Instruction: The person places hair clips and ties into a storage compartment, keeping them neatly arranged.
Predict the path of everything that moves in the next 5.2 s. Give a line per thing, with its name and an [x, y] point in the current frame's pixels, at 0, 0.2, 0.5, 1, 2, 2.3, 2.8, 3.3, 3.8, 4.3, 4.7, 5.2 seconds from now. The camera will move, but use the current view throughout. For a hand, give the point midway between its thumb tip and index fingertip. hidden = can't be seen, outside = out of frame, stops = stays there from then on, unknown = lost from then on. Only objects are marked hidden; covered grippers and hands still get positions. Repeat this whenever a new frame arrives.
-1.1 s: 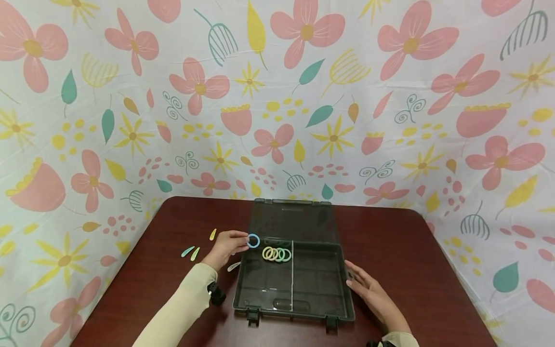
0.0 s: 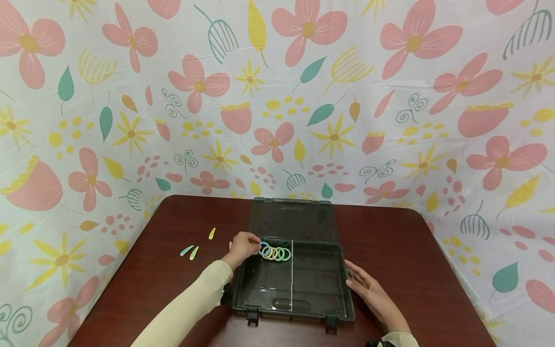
white hair clip: [233, 266] [233, 266] [233, 266] [233, 266] [233, 263] [233, 262] [234, 244] [272, 236] [311, 237] [329, 247] [334, 255] [337, 259]
left hand: [270, 246] [268, 246] [264, 241] [244, 242] [241, 264] [241, 264] [243, 246] [281, 236] [321, 239] [340, 248] [344, 256] [345, 259]

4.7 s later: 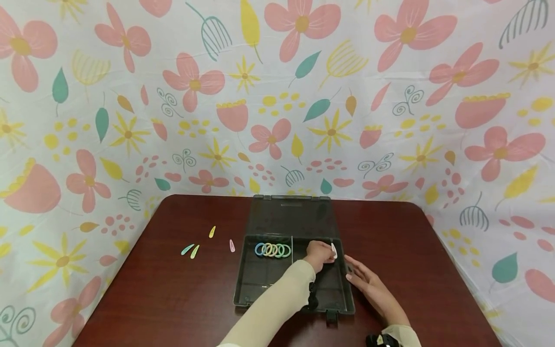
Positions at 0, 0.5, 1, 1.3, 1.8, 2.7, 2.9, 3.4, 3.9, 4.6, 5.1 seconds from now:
pink hair clip: [232, 246] [232, 246] [232, 246] [232, 246] [232, 246] [232, 246] [232, 246] [232, 245] [231, 245] [248, 225] [291, 226]
left hand: [344, 251] [345, 254] [345, 254] [344, 254] [337, 242] [241, 232] [238, 240] [240, 244] [241, 242] [257, 224] [301, 226]

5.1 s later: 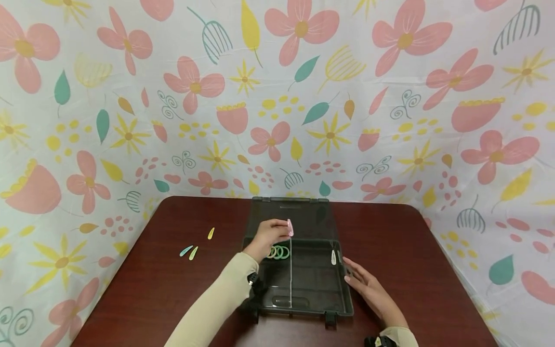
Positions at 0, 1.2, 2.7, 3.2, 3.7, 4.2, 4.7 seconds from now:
pink hair clip: [290, 227] [329, 256] stops
left hand: [299, 228] [338, 257] [335, 248] [299, 225] [235, 224] [204, 242] [203, 250]

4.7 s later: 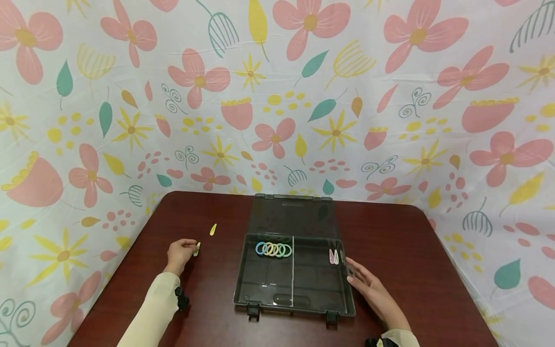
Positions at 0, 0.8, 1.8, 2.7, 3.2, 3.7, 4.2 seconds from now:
light green hair clip: [197, 249] [206, 237] [288, 223] [328, 251] [325, 256] stops
left hand: [205, 246] [215, 236] [297, 223] [337, 251] [333, 256] stops

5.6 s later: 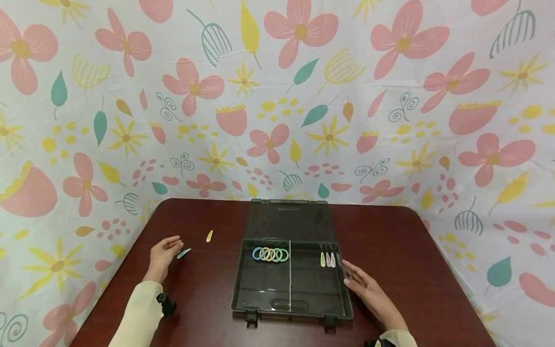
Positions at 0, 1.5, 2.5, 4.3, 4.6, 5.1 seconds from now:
light blue hair clip: [184, 254] [186, 247] [254, 227] [317, 258] stops
left hand: [190, 240] [194, 248] [263, 228] [323, 261] stops

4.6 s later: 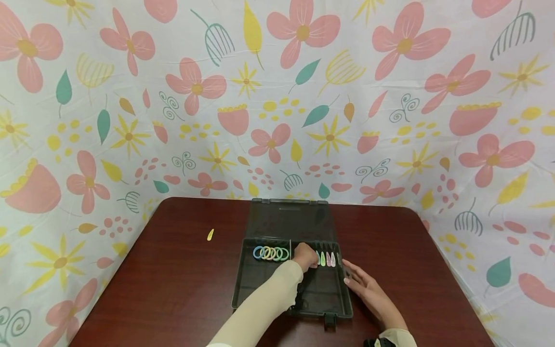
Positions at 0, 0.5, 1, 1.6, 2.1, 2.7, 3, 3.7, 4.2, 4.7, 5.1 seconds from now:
yellow hair clip: [210, 234] [210, 234] [210, 234] [210, 234] [210, 234] [212, 233] [211, 234] [245, 214] [296, 229] [316, 243] [316, 252]
left hand: [324, 260] [322, 258] [326, 247] [256, 218] [218, 229] [221, 234] [221, 234] [255, 214] [306, 228] [326, 244] [325, 253]

